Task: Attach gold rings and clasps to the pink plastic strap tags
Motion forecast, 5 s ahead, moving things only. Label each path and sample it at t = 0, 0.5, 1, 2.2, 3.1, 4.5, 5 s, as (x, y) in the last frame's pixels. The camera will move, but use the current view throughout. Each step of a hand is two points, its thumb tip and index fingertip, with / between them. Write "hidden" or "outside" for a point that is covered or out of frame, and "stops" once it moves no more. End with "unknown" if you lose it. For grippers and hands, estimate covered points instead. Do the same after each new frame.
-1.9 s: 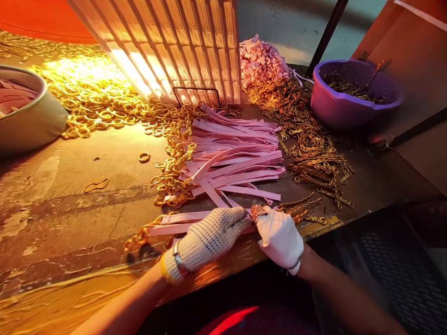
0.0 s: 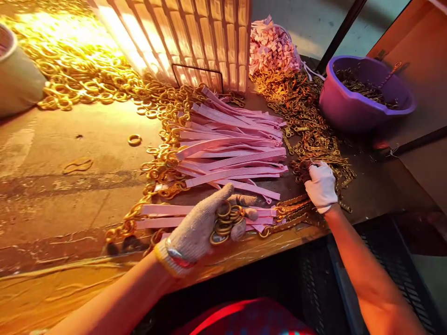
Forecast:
bunch of gold rings: (225, 223) (227, 233) (230, 240) hidden hidden (232, 230) (235, 232)
pink plastic strap: hidden hidden hidden (228, 186) (208, 196) (209, 212) hidden
gold metal clasp: (305, 170) (263, 204) (256, 214) (289, 212) (260, 211) (293, 204) hidden
left hand: (235, 184)/(254, 200) (250, 207)/(254, 214) (255, 208)/(251, 221) (276, 200)/(270, 205) (253, 218)/(247, 228) (252, 210)/(255, 214) (257, 204)/(251, 226)
right hand: (310, 174)/(306, 169) (268, 208)/(249, 195) (258, 217)/(257, 214) (292, 232)/(277, 208) (267, 218)/(259, 212) (309, 184)/(306, 180) (293, 184)/(291, 179)

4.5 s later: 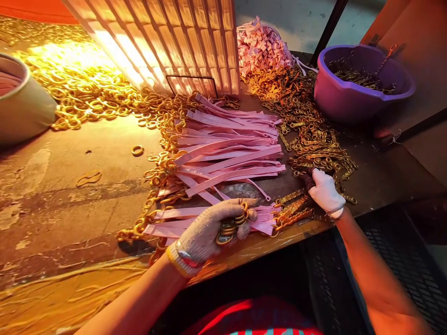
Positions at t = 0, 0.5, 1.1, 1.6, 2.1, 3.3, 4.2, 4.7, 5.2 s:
bunch of gold rings: (230, 228) (233, 230) (245, 222) (263, 222) hidden hidden hidden hidden hidden
pink plastic strap: hidden hidden (233, 175) (233, 175) (228, 175) (204, 175) (216, 199) (218, 205) (228, 217)
gold metal clasp: hidden (292, 178) (277, 194) (281, 202) (316, 169) (267, 187) (271, 186) (274, 190) (289, 204)
left hand: (248, 207)/(252, 212) (253, 201)/(249, 223) (267, 196)/(261, 212) (288, 199)/(277, 208) (280, 170)/(280, 168) (263, 182)/(251, 196) (272, 190)/(261, 204) (265, 199)/(261, 205) (193, 208)/(193, 203)
right hand: (308, 178)/(305, 175) (292, 180)/(290, 175) (280, 187)/(272, 187) (279, 208)/(285, 201) (310, 170)/(304, 161) (274, 198)/(265, 195) (284, 197)/(271, 195) (286, 196)/(276, 194) (293, 208)/(288, 202)

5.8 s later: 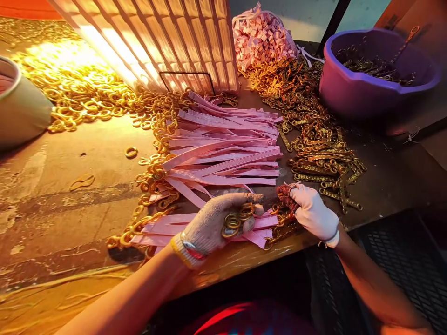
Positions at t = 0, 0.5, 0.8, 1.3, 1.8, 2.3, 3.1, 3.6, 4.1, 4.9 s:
bunch of gold rings: (235, 221) (237, 227) (235, 226) (238, 213) (240, 216) (235, 224) (232, 210) hidden hidden hidden
pink plastic strap: hidden hidden hidden hidden hidden hidden (206, 180) (216, 180) (210, 186) (199, 198)
gold metal clasp: (285, 195) (282, 199) (279, 199) (271, 184) (269, 186) (271, 191) (282, 191) (300, 177) (288, 190) (273, 197)
left hand: (251, 197)/(260, 199) (261, 200)/(253, 215) (263, 198)/(254, 213) (251, 185)/(260, 195) (254, 192)/(259, 197) (261, 196)/(250, 217) (261, 184)/(249, 196) (270, 181)/(265, 183) unknown
right hand: (297, 206)/(278, 200) (285, 211)/(258, 189) (273, 207)/(257, 203) (269, 191)/(265, 184) (265, 191)/(261, 186) (261, 202)/(251, 191) (265, 202)/(264, 198) (296, 180)/(286, 171) (284, 200)/(272, 186) (265, 203)/(260, 204)

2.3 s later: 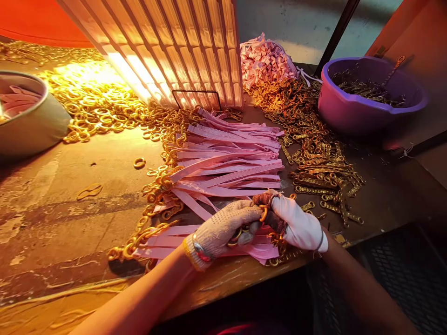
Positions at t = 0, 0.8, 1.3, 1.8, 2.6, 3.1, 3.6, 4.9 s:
bunch of gold rings: (239, 236) (237, 222) hidden hidden hidden hidden (224, 234) hidden
pink plastic strap: hidden (214, 193) (220, 192) (215, 198) (205, 210) (207, 213) (208, 235) hidden
gold metal clasp: (275, 205) (285, 204) (303, 191) (291, 203) (276, 210) (273, 212) (290, 218) hidden
left hand: (265, 209)/(254, 230) (265, 197)/(253, 208) (273, 193)/(268, 194) unknown
right hand: (265, 215)/(255, 204) (268, 215)/(266, 210) (299, 193)/(288, 184) (287, 213)/(275, 199) (268, 216)/(263, 216) (265, 227)/(261, 225) (296, 189)/(294, 182) (273, 233)/(267, 227)

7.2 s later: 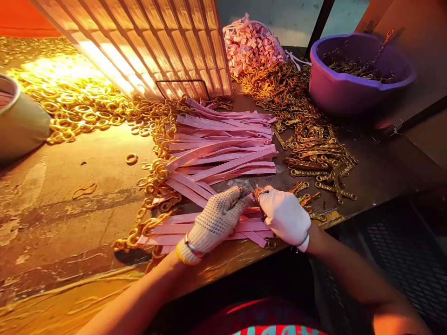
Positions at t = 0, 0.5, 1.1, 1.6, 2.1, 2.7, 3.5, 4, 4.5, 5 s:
bunch of gold rings: hidden hidden hidden (231, 223) (230, 221) (227, 238) hidden hidden hidden hidden
pink plastic strap: (206, 197) (204, 201) (205, 205) (205, 221) hidden hidden hidden hidden hidden hidden
pink plastic strap: hidden hidden hidden hidden hidden hidden (219, 169) (218, 169) (212, 182) (205, 197)
gold metal clasp: hidden hidden hidden hidden hidden (263, 205) (265, 208) (285, 189) (268, 195) (265, 202)
left hand: (255, 197)/(253, 203) (257, 200)/(253, 211) (260, 204)/(261, 211) (248, 193)/(254, 193) (243, 204)/(250, 193) (252, 206)/(242, 228) (259, 193)/(251, 208) (277, 157)/(278, 152) (255, 194)/(244, 207) (260, 210)/(256, 219)
right hand: (264, 200)/(261, 201) (269, 203)/(262, 203) (266, 213)/(263, 213) (284, 132)/(283, 132) (293, 126)/(289, 124) (262, 210)/(252, 202) (261, 215)/(256, 208) (283, 197)/(275, 182) (271, 211)/(260, 202) (269, 212)/(265, 211)

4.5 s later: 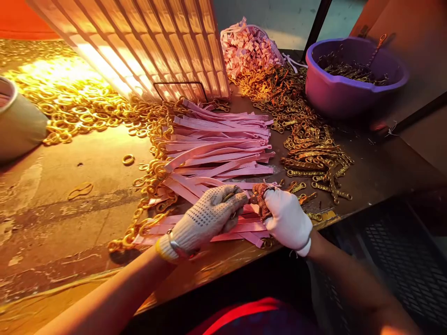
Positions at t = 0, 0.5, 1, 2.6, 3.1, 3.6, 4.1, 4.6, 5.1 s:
pink plastic strap: (208, 182) (201, 197) (204, 205) (184, 233) (184, 233) (184, 233) (184, 233) hidden hidden
gold metal clasp: (264, 195) (261, 202) (265, 205) hidden hidden hidden hidden hidden hidden
gold metal clasp: hidden hidden hidden (254, 226) (257, 214) (256, 218) (263, 217) (271, 215) (294, 188)
left hand: (250, 194)/(239, 207) (255, 210)/(252, 219) (258, 213)/(257, 222) unknown
right hand: (267, 211)/(256, 203) (265, 212)/(261, 211) (260, 220)/(259, 221) (251, 221)/(228, 211) (260, 211)/(249, 208) (250, 228)/(246, 221) (267, 230)/(259, 227) (266, 231)/(268, 234) (296, 201)/(286, 186)

